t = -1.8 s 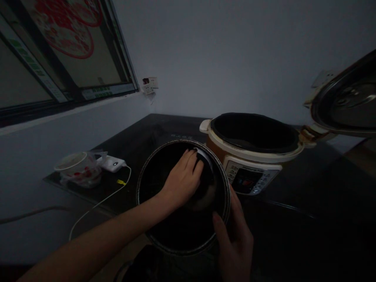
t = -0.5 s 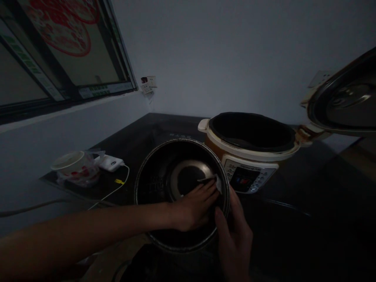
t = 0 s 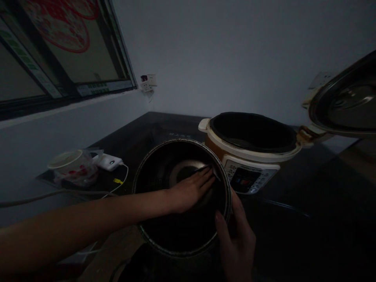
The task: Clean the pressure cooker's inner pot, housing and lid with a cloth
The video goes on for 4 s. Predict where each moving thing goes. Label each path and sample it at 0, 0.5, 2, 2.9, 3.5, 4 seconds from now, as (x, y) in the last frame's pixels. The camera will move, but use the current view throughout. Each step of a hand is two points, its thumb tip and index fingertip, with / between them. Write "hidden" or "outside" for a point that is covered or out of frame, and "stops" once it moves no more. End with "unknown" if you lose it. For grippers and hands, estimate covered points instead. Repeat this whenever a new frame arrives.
black and white cloth: (207, 177) (211, 196) (204, 206) (206, 195) (183, 177) (200, 196)
left hand: (203, 196)/(216, 181) (207, 218)/(218, 206) (199, 216)/(211, 212) (196, 206)/(210, 197) (171, 191)/(188, 181) (182, 205)/(203, 203)
right hand: (217, 211)/(226, 187) (210, 211)/(227, 188) (215, 210)/(224, 184) (218, 205)/(227, 180) (216, 206)/(224, 179) (216, 210)/(223, 181)

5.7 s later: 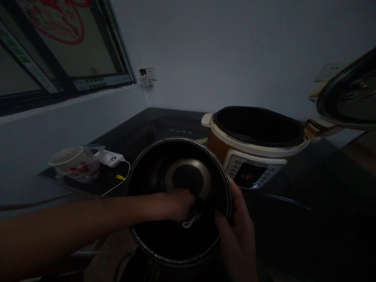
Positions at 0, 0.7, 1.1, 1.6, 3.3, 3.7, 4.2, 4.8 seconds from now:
golden inner pot with black interior: (179, 201) (186, 196) (189, 196) (188, 196) (185, 188) (178, 191) (179, 200) (178, 188)
black and white cloth: hidden (182, 163) (183, 156) (173, 157) hidden (167, 198) (227, 228) (264, 253)
right hand: (218, 206)/(226, 177) (225, 201)/(230, 175) (226, 200)/(236, 175) (226, 201)/(233, 173) (216, 179)/(212, 156) (212, 177)/(210, 159) (253, 236)/(232, 208) (271, 236)/(255, 215)

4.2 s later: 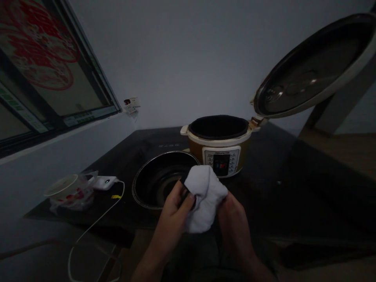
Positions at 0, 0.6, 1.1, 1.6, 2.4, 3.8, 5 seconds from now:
golden inner pot with black interior: (166, 184) (168, 185) (165, 185) (163, 194) (192, 225) (195, 216) (169, 220)
black and white cloth: (203, 197) (238, 216) (238, 208) (229, 195) (226, 210) (198, 218) (179, 207)
left hand: (196, 191)/(196, 175) (186, 198)/(184, 203) (176, 188)/(171, 194) (154, 161)/(144, 175) (172, 178)/(169, 196) (158, 183)/(158, 197) (153, 177)/(153, 195)
right hand: (220, 196)/(209, 187) (237, 199)/(231, 193) (236, 196)/(227, 187) (228, 184)/(219, 171) (222, 220)/(209, 180) (179, 242)/(168, 201) (162, 230)/(154, 187)

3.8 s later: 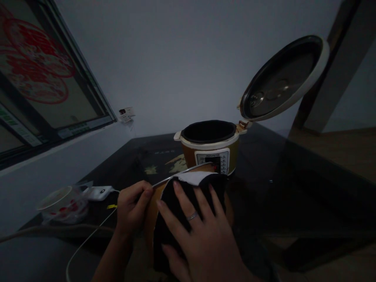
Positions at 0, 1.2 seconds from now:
golden inner pot with black interior: (187, 215) (161, 220)
black and white cloth: (187, 215) (170, 207)
left hand: (151, 186)/(151, 200) (144, 179)/(145, 197)
right hand: (170, 239)/(158, 201) (155, 230)/(146, 190)

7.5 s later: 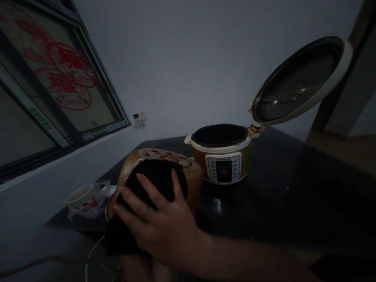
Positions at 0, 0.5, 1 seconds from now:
golden inner pot with black interior: hidden (164, 195) (156, 191)
black and white cloth: (147, 204) (189, 209) (175, 216)
right hand: (127, 233)/(115, 207) (174, 230)/(179, 202) (165, 229)/(168, 211)

